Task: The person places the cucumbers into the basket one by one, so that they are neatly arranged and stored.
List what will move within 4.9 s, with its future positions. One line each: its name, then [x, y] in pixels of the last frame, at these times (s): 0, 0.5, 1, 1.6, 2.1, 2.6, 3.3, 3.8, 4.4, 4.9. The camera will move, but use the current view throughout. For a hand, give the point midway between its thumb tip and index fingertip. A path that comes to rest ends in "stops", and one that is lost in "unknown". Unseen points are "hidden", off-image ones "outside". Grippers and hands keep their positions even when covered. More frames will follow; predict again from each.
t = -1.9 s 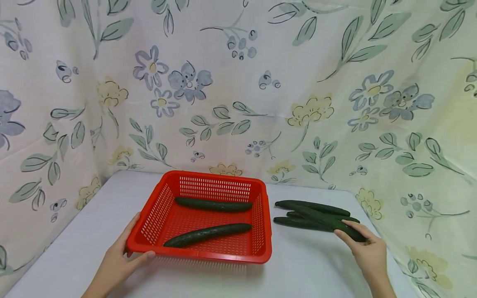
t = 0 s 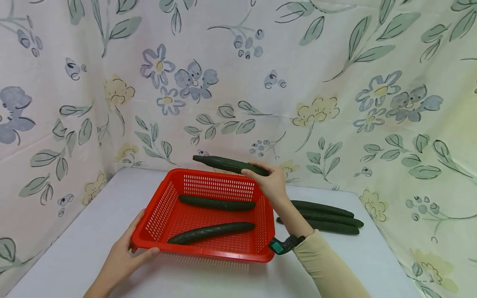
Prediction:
dark green cucumber: [231, 166] [214, 161] [206, 169] [206, 183] [210, 199] [214, 207] [213, 221] stops
right hand: [244, 167] [226, 163] [216, 168] [214, 182] [214, 196] [216, 202] [214, 195] [216, 185] [235, 193] [249, 209]

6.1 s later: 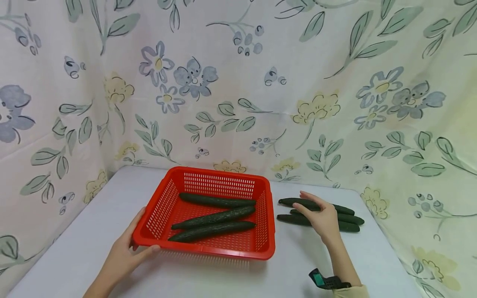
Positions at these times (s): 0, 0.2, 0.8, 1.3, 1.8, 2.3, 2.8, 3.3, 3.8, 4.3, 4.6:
dark green cucumber: [317, 223] [317, 223] [317, 223] [317, 223] [316, 225] [316, 226] [316, 225] [320, 210] [333, 191] [324, 190] [304, 187]
right hand: [298, 199] [309, 203] [334, 216] [331, 224] [328, 228] [326, 228] [328, 227] [338, 214] [349, 200] [339, 198] [319, 195]

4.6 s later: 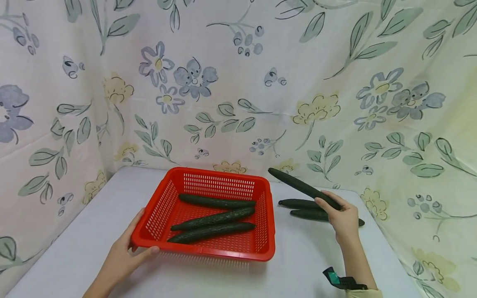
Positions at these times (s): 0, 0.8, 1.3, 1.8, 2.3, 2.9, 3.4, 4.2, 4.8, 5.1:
dark green cucumber: [305, 188] [252, 173] [226, 164] [211, 166] [213, 184] [217, 195] stops
right hand: [319, 196] [266, 177] [238, 167] [222, 169] [221, 183] [222, 186] [220, 185] [220, 178] [232, 205] [235, 214]

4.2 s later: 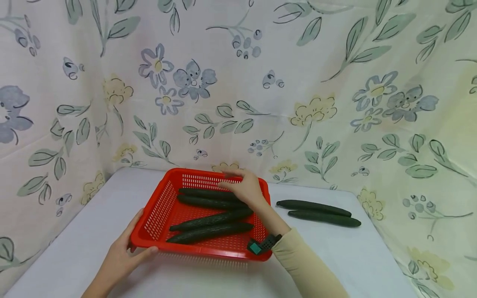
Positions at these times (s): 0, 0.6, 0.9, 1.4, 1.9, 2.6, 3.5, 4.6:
right hand: [219, 178] [231, 205] [233, 214] [238, 215] [266, 199] [308, 203] [317, 214] [315, 218]

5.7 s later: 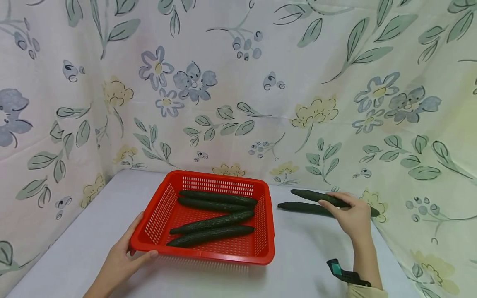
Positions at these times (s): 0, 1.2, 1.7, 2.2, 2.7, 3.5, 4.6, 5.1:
dark green cucumber: [335, 200] [313, 198] [290, 188] [272, 176] [253, 171] [224, 176] [220, 197] [221, 199]
right hand: [325, 200] [302, 196] [279, 185] [260, 174] [239, 169] [210, 173] [209, 194] [208, 199]

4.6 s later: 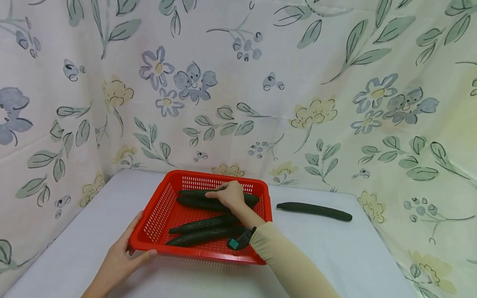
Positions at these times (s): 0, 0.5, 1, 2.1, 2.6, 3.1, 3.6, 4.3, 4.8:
dark green cucumber: [220, 197] [220, 198] [219, 199] [216, 210] stops
left hand: [148, 230] [149, 229] [149, 229] [149, 229] [149, 230] [148, 229] [149, 230] [145, 227] [155, 196]
right hand: [208, 194] [208, 199] [208, 195] [211, 175] [243, 185] [270, 213] [267, 223] [260, 236] [260, 237]

